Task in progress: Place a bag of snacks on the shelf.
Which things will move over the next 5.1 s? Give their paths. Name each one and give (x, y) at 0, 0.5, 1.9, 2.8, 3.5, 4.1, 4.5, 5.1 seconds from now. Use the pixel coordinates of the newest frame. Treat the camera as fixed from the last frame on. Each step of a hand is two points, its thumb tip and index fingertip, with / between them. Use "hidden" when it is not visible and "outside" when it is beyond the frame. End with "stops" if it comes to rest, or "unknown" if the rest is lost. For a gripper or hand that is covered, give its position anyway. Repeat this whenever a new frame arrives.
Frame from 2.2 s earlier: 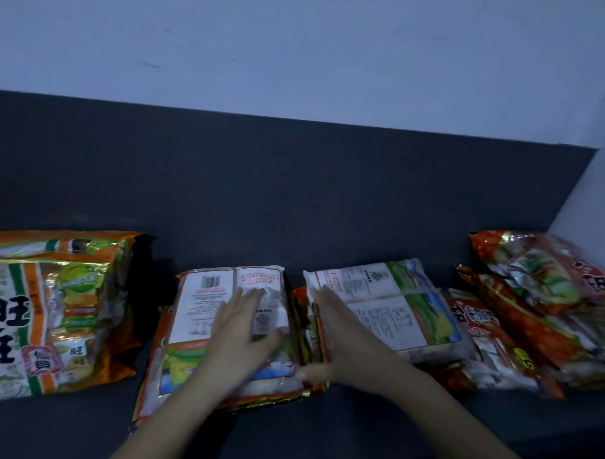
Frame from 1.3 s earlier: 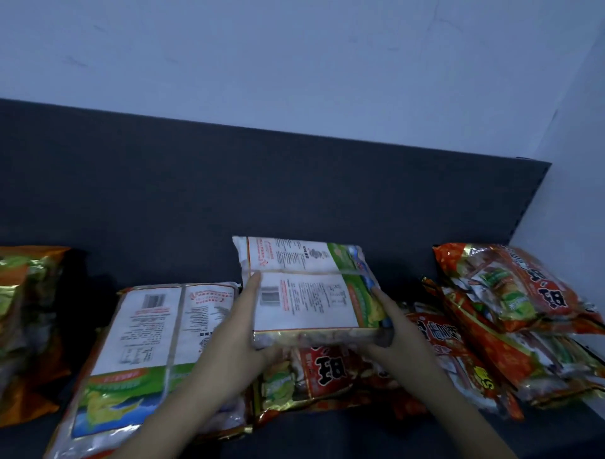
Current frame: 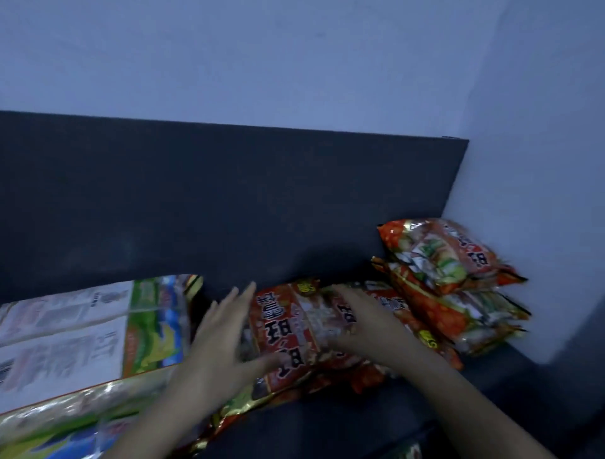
large white rice cracker bag: hidden (489, 336) (489, 333) (503, 305) (402, 242) (144, 274) (149, 329) (122, 349)
left hand: (289, 365)/(254, 273) (478, 377)/(445, 323) (478, 372)/(482, 358) (493, 294)/(496, 295) (398, 271)/(383, 253) (65, 272)/(1, 209) (67, 330)/outside (110, 344)/(119, 293)
right hand: (316, 336)/(328, 277) (461, 359)/(476, 326) (477, 344)/(492, 320) (533, 310)/(543, 306) (443, 184)/(475, 136) (163, 248)/(167, 244) (110, 273)/(114, 250) (58, 276)/(45, 277)

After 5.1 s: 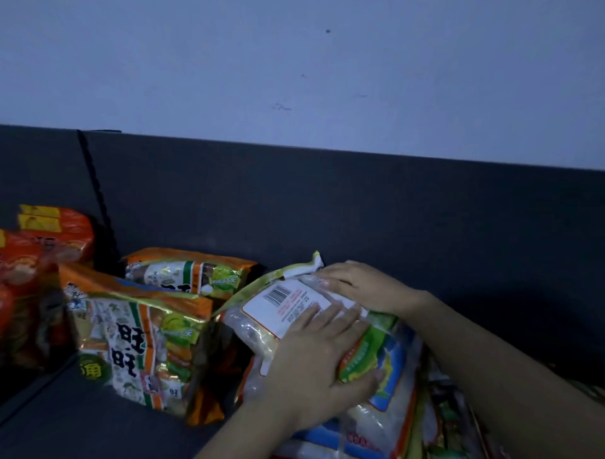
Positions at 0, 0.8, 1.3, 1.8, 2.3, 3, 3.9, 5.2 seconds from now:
large white rice cracker bag: (317, 345) (308, 315) (286, 312) (286, 312) (286, 312) (286, 312) (285, 308) (589, 446)
red rice cracker bag: (449, 416) (449, 416) (483, 410) (491, 415) (573, 395) outside outside outside
left hand: (384, 372)/(375, 316) (360, 334)/(325, 302) outside outside/(441, 374) (562, 439)/(513, 384) outside (505, 367)/(465, 301) outside/(535, 434)
right hand: (320, 281)/(308, 277) (412, 343)/(415, 299) outside/(596, 412) outside/(584, 413) outside outside (503, 364)/(489, 325) outside

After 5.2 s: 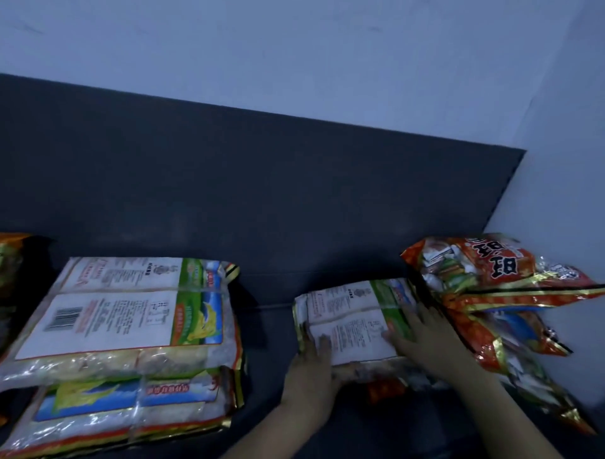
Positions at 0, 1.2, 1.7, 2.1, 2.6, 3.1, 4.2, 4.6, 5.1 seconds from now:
large white rice cracker bag: (128, 317) (342, 286) (381, 301) (355, 304) stops
large white rice cracker bag: (123, 405) (123, 405) (123, 405) (155, 356) (202, 302) (441, 271) (429, 272) stops
large white rice cracker bag: (359, 326) (364, 362) stops
large white rice cracker bag: hidden (62, 341) (62, 341) (62, 341) (62, 341) (62, 341) (129, 373) (127, 393) (172, 339)
left hand: (340, 373)/(324, 329) (338, 322)/(304, 277) (332, 330)/(301, 278) (110, 360)/(84, 328) (155, 388)/(134, 266) (446, 309)/(405, 229) (96, 429)/(102, 421) (119, 420)/(93, 448) (144, 383)/(107, 320)
right hand: (380, 328)/(403, 303) (363, 281)/(382, 252) (351, 278)/(373, 260) (144, 375)/(194, 308) (204, 382)/(232, 272) (435, 259)/(453, 241) (177, 336)/(181, 319) (153, 342)/(187, 340) (213, 356)/(237, 335)

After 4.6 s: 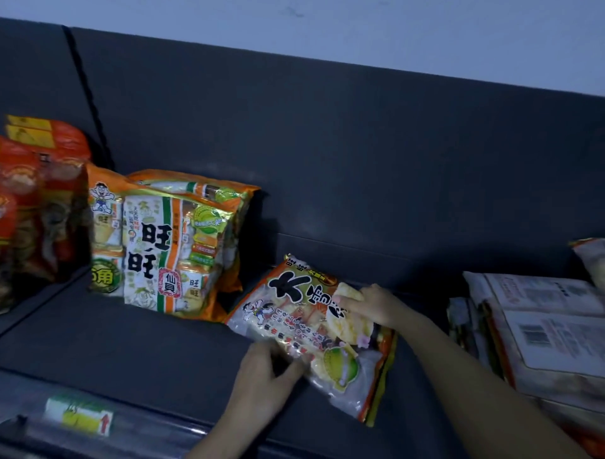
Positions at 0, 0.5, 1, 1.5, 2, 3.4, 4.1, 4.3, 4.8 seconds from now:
large white rice cracker bag: (592, 260) (592, 260) (592, 260) (592, 260) (592, 260) (486, 226) (370, 257) (369, 258) (375, 259)
large white rice cracker bag: (312, 333) (359, 301) (370, 258) (365, 251) (384, 190) stops
left hand: (314, 354)/(291, 366) (339, 332)/(314, 270) (333, 288)/(311, 254) (326, 286)/(297, 255) (488, 303)/(484, 262) (442, 208)/(409, 183) (335, 295)/(321, 262) (340, 297)/(320, 260) (373, 306)/(361, 263)
right hand: (329, 298)/(345, 305) (389, 330)/(407, 317) (389, 296)/(408, 284) (387, 294)/(424, 286) (507, 290)/(500, 258) (459, 294)/(477, 264) (370, 315)/(411, 286) (382, 325)/(413, 288) (419, 302)/(461, 262)

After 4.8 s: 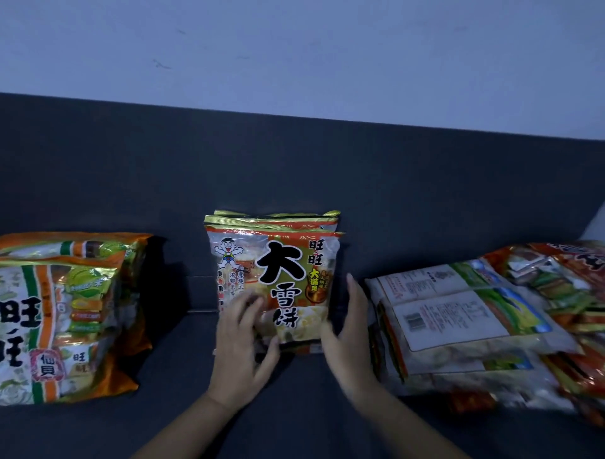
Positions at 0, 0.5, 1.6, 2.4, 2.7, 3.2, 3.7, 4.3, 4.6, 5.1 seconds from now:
large white rice cracker bag: (458, 314) (444, 309) (290, 312) (277, 317) (276, 314) (279, 249) stops
large white rice cracker bag: (274, 286) (272, 236) stops
large white rice cracker bag: (463, 377) (463, 377) (463, 377) (463, 377) (463, 377) (451, 338) (437, 330) (382, 340) (296, 331) (290, 331)
left hand: (279, 332)/(262, 293) (455, 393)/(448, 314) (272, 325)/(240, 298) (260, 373)/(224, 314) (260, 372)/(205, 302) (430, 413)/(418, 364) (425, 382)/(441, 339) (343, 389)/(339, 343) (259, 385)/(227, 341) (247, 411)/(226, 381)
right hand: (323, 316)/(347, 272) (530, 357)/(531, 306) (316, 357)/(323, 318) (282, 374)/(316, 330) (285, 378)/(326, 323) (437, 345)/(439, 311) (512, 328)/(509, 323) (405, 391)/(406, 339) (329, 381)/(343, 341) (315, 410)/(323, 375)

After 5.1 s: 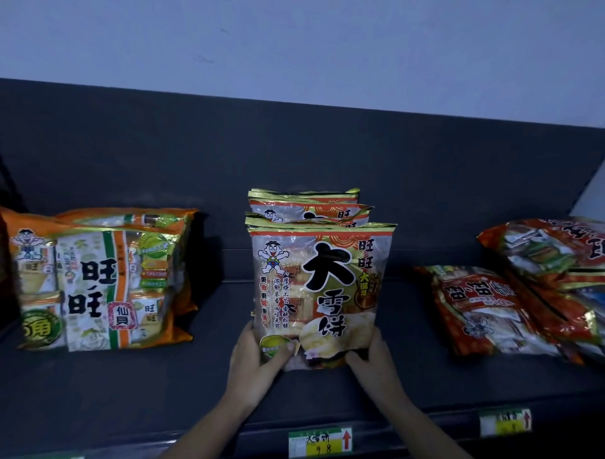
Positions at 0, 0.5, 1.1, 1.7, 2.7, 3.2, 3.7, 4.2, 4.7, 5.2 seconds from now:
large white rice cracker bag: (317, 295) (317, 293) (286, 299) stops
red rice cracker bag: (550, 251) (550, 251) (550, 251) (584, 249) (461, 238) (452, 200) (404, 247) (443, 263) (412, 250) (417, 259)
left hand: (296, 345)/(275, 326) (287, 342)/(247, 299) (458, 342)/(450, 306) (555, 259)/(523, 270) (493, 180)/(492, 173) (455, 217)/(395, 198) (398, 260)/(367, 261) (443, 262)/(414, 274) (408, 251)/(368, 253) (412, 264)/(388, 262)
right hand: (345, 353)/(350, 326) (353, 340)/(377, 307) (487, 312)/(493, 291) (566, 261)/(571, 237) (464, 198)/(493, 194) (498, 182)/(493, 188) (442, 252)/(436, 244) (479, 263)/(465, 266) (437, 253)/(437, 253) (446, 260)/(453, 258)

